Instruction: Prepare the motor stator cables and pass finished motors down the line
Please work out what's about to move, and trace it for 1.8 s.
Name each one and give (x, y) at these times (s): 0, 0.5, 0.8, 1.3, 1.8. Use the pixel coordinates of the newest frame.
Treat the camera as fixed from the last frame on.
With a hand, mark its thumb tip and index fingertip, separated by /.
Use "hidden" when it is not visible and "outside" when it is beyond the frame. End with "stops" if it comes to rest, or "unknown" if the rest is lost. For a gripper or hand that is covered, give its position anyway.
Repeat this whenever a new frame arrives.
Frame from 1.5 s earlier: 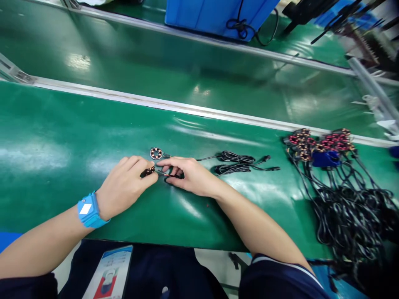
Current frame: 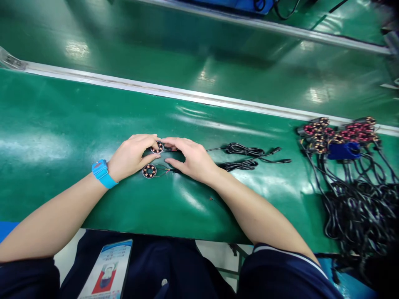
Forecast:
motor stator with black cable: (175, 149) (176, 154) stops
left hand: (160, 154)/(158, 151) (163, 161)/(160, 150) (160, 161)/(158, 155) (150, 181)/(149, 175) (149, 172)/(152, 168)
right hand: (167, 160)/(160, 143) (169, 158)/(170, 158) (174, 150)/(165, 145) (177, 177)/(178, 168) (177, 168)/(180, 166)

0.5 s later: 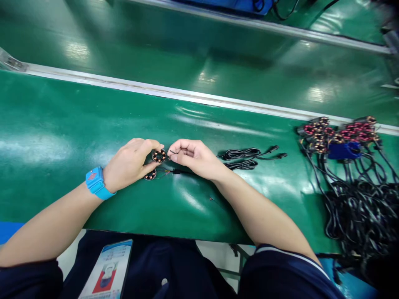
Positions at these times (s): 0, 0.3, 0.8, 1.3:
left hand: (163, 161)/(160, 150) (160, 161)/(158, 155) (150, 181)/(149, 175) (149, 172)/(152, 168)
right hand: (169, 158)/(170, 158) (174, 151)/(165, 146) (177, 177)/(178, 168) (177, 168)/(180, 166)

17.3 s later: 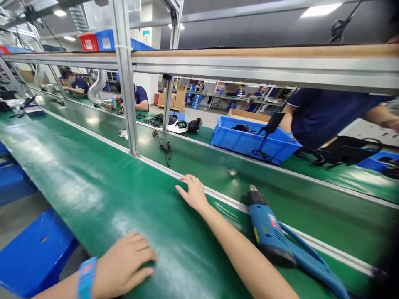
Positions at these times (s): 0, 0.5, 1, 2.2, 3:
pair of motor stators with black cables: (164, 147) (166, 144) (169, 147) (234, 222) (263, 280)
right hand: (178, 188)/(179, 181) (166, 155)/(171, 150) (174, 154)/(176, 152) (256, 259)/(248, 249) (299, 276)/(296, 251)

